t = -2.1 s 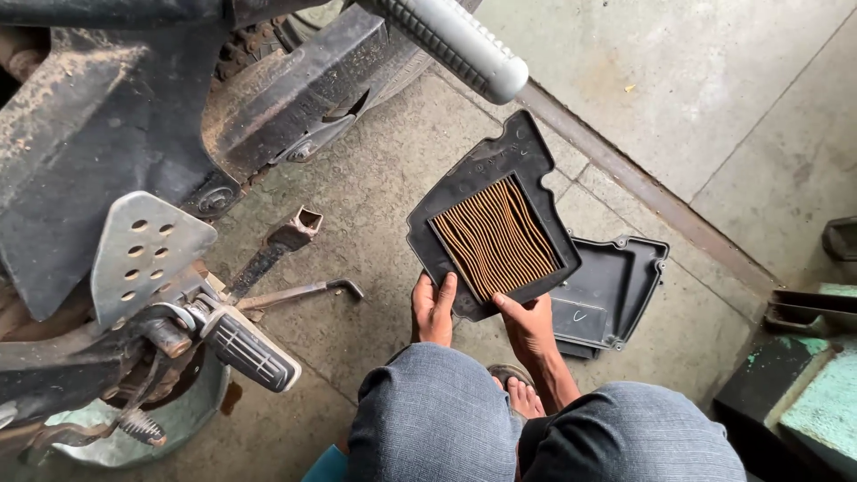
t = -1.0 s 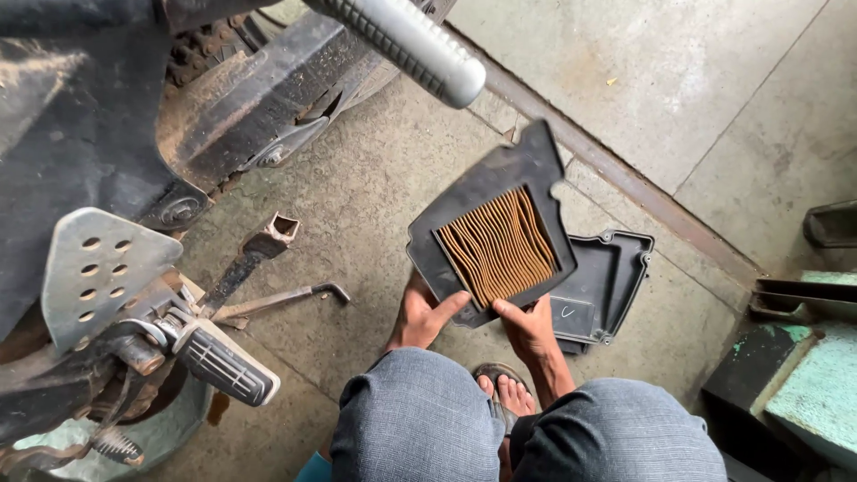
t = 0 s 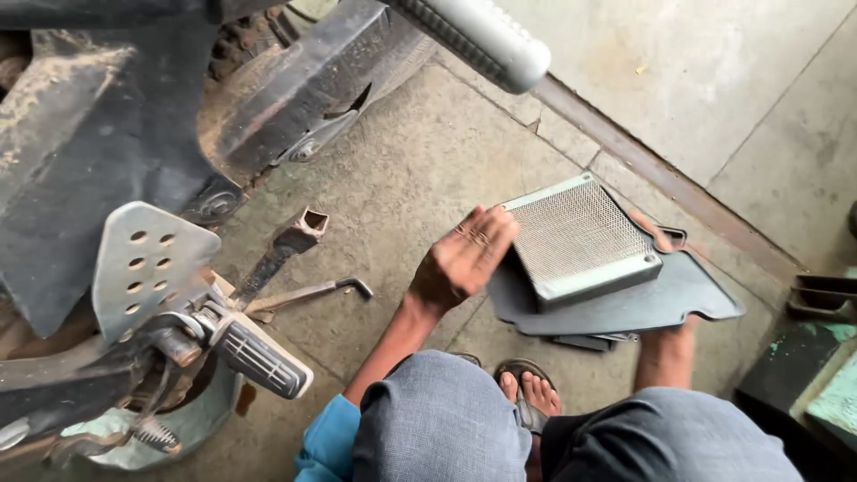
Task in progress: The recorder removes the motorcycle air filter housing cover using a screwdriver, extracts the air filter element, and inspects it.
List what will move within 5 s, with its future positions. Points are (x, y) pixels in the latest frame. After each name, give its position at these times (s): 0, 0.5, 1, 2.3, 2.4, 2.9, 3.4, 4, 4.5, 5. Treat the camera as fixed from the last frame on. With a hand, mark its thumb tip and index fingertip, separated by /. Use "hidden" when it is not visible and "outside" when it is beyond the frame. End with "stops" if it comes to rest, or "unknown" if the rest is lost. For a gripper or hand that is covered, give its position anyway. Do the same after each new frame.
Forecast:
black-framed air filter with orange pleats and mesh back: (596, 261) (569, 263) (549, 244) (517, 264) (517, 263) (516, 253) (505, 263) (512, 222) (525, 209) (520, 216)
left hand: (486, 240)/(505, 215) (499, 272)/(528, 256) (465, 253)/(507, 236) (524, 259)/(521, 210) (524, 258)/(521, 209) (522, 256)/(519, 206) (495, 244)/(498, 204) (481, 238)/(426, 182) (493, 227)/(477, 199) (487, 228)/(471, 198)
right hand: (632, 249)/(610, 238) (633, 251)/(623, 208) (584, 226)/(584, 210) (534, 258)/(541, 220) (533, 258)/(542, 220) (525, 252)/(540, 219) (506, 258)/(515, 212) (561, 209)/(559, 196) (556, 248)/(575, 185) (553, 233)/(561, 197)

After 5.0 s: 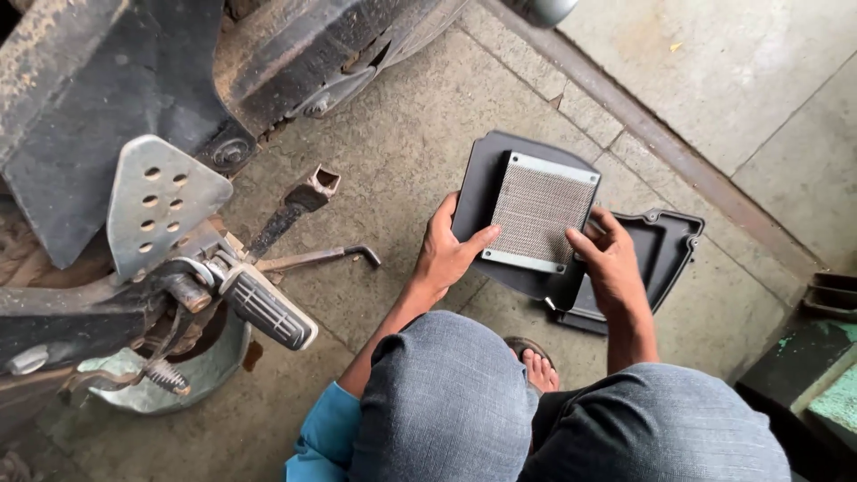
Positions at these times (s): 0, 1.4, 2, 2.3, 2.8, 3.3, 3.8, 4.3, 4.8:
black-framed air filter with orange pleats and mesh back: (533, 217) (509, 196) (523, 171) (536, 85) (515, 116) (522, 105) (510, 138) (498, 145) (503, 142)
left hand: (499, 227)/(484, 196) (498, 222)/(462, 194) (461, 223)/(439, 196) (441, 273)/(431, 249) (440, 271)/(437, 252) (440, 268)/(442, 249) (439, 267)/(438, 249) (438, 271)/(442, 255) (443, 273)/(446, 259)
right hand: (565, 237)/(576, 201) (493, 260)/(504, 206) (516, 215)/(502, 174) (526, 139)/(513, 100) (460, 137)/(500, 94) (467, 134)/(508, 88) (476, 176)/(491, 130) (477, 181)/(494, 125) (476, 181)/(499, 120)

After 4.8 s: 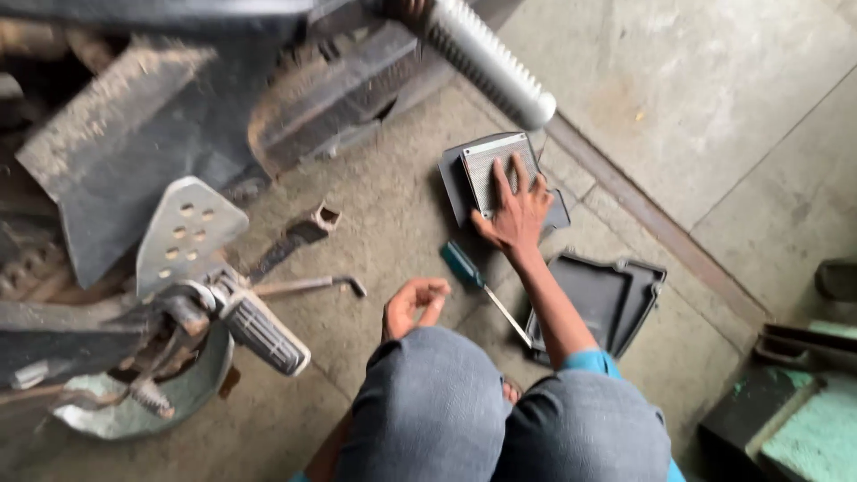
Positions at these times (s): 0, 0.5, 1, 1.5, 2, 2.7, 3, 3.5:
black-framed air filter with orange pleats and mesh back: (502, 185) (540, 245) (551, 260) (755, 304) (723, 327) (753, 308) (759, 280) (759, 280)
left hand: (438, 303)/(441, 290) (516, 256)/(458, 190) (509, 237)/(489, 219) (499, 265)/(502, 244) (515, 294)/(520, 265) (523, 335)/(548, 320) (533, 329)/(555, 310) (491, 276)/(489, 244)
right hand: (472, 216)/(496, 161) (598, 262)/(563, 240) (613, 313)/(580, 302) (745, 358)/(750, 347) (729, 384)/(725, 375) (736, 367)/(738, 358) (743, 352)/(766, 340) (704, 287)/(719, 255)

